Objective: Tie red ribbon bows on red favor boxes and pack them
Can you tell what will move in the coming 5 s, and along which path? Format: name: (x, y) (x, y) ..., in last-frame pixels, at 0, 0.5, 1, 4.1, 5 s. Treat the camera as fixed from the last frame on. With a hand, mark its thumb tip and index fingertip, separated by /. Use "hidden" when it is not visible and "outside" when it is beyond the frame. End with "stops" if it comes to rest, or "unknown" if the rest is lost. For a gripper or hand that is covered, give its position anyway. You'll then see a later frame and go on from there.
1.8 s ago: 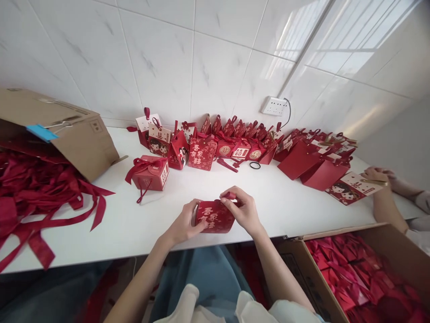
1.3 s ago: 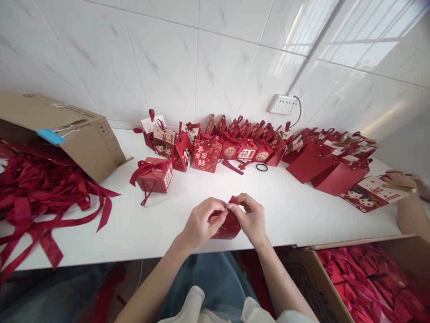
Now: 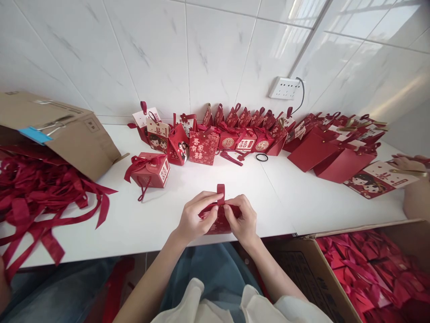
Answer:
red floral gift pouch with gold characters: (219, 219) (220, 220) (220, 220) (240, 220) (267, 227)
left hand: (215, 206)/(225, 197) (215, 206)/(225, 198) (216, 206)/(225, 199) (242, 208)/(239, 208) (248, 235)/(248, 207)
right hand: (227, 204)/(225, 206) (226, 206)/(225, 206) (224, 207)/(224, 208) (250, 213)/(261, 203) (287, 232)/(289, 223)

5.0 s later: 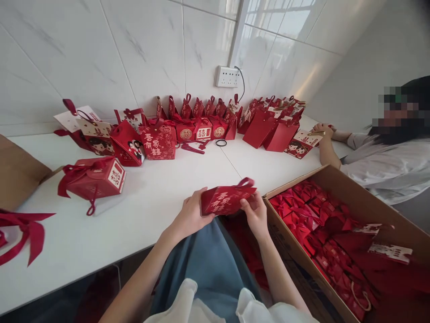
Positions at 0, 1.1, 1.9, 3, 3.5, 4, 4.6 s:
red floral gift pouch with gold characters: (227, 200) (268, 186) (282, 188) (283, 185) (300, 194) (303, 212) (322, 226)
left hand: (213, 212)/(210, 188) (263, 179)/(254, 169) (274, 203)/(268, 164) (254, 174)/(256, 175) (284, 202)/(277, 172) (278, 186)/(285, 199) (318, 206)/(307, 207)
right hand: (241, 198)/(243, 191) (279, 187)/(262, 187) (282, 195)/(279, 194) (306, 194)/(297, 206) (317, 208)/(304, 203) (339, 208)/(335, 233) (352, 239)/(338, 240)

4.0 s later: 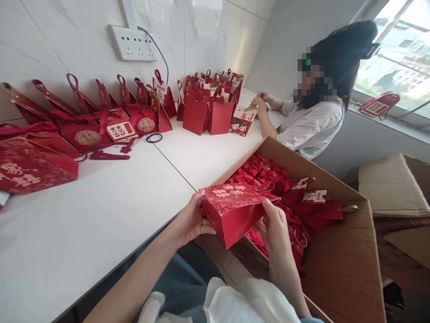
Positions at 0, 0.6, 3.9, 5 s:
red floral gift pouch with gold characters: (235, 210) (255, 217) hidden hidden
red favor box with ribbon bow and red cord: hidden hidden (84, 225) (129, 221)
left hand: (207, 188)/(222, 196) (244, 203)/(241, 201) (74, 249)/(6, 245) (68, 242)/(84, 250)
right hand: (263, 198)/(264, 224) (281, 219)/(271, 223) (172, 209)/(185, 213) (144, 194)/(153, 202)

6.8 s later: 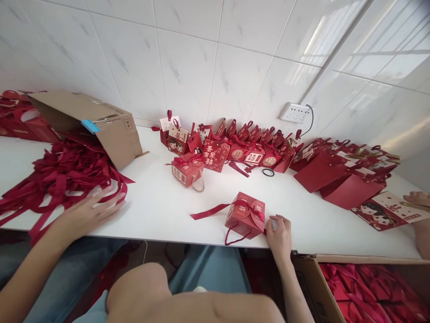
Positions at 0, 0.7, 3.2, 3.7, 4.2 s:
red favor box with ribbon bow and red cord: (246, 216) (246, 216) (245, 214) (235, 212) (235, 213)
left hand: (97, 207)/(121, 205) (101, 216)/(123, 208) (217, 195)/(210, 215) (233, 205)/(232, 200) (242, 217)/(227, 220)

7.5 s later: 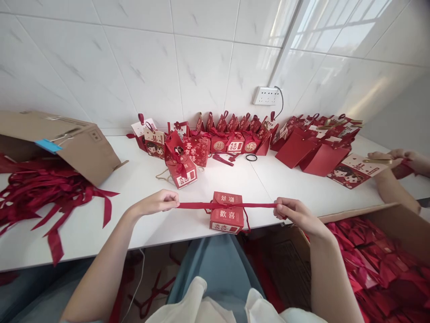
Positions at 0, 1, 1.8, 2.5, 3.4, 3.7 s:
red favor box with ribbon bow and red cord: (226, 213) (228, 232) (215, 236) (211, 217) (216, 215) (215, 216)
left hand: (180, 205)/(171, 208) (209, 151)/(214, 165) (150, 155)/(152, 175) (187, 216)/(199, 202) (208, 208)/(214, 210) (204, 207)/(214, 211)
right hand: (275, 204)/(280, 215) (237, 168)/(237, 173) (267, 197)/(261, 196) (222, 208)/(218, 210) stops

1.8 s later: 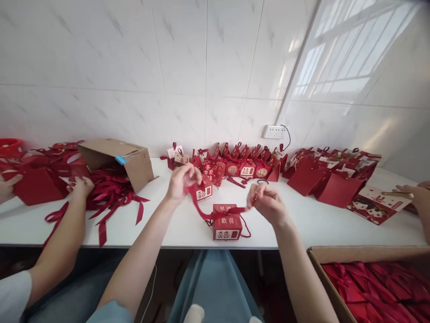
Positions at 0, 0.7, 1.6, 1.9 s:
left hand: (191, 164)/(189, 177) (204, 219)/(215, 210) (221, 216)/(227, 219) (218, 215)/(226, 220)
right hand: (264, 196)/(262, 199) (234, 217)/(230, 219) stops

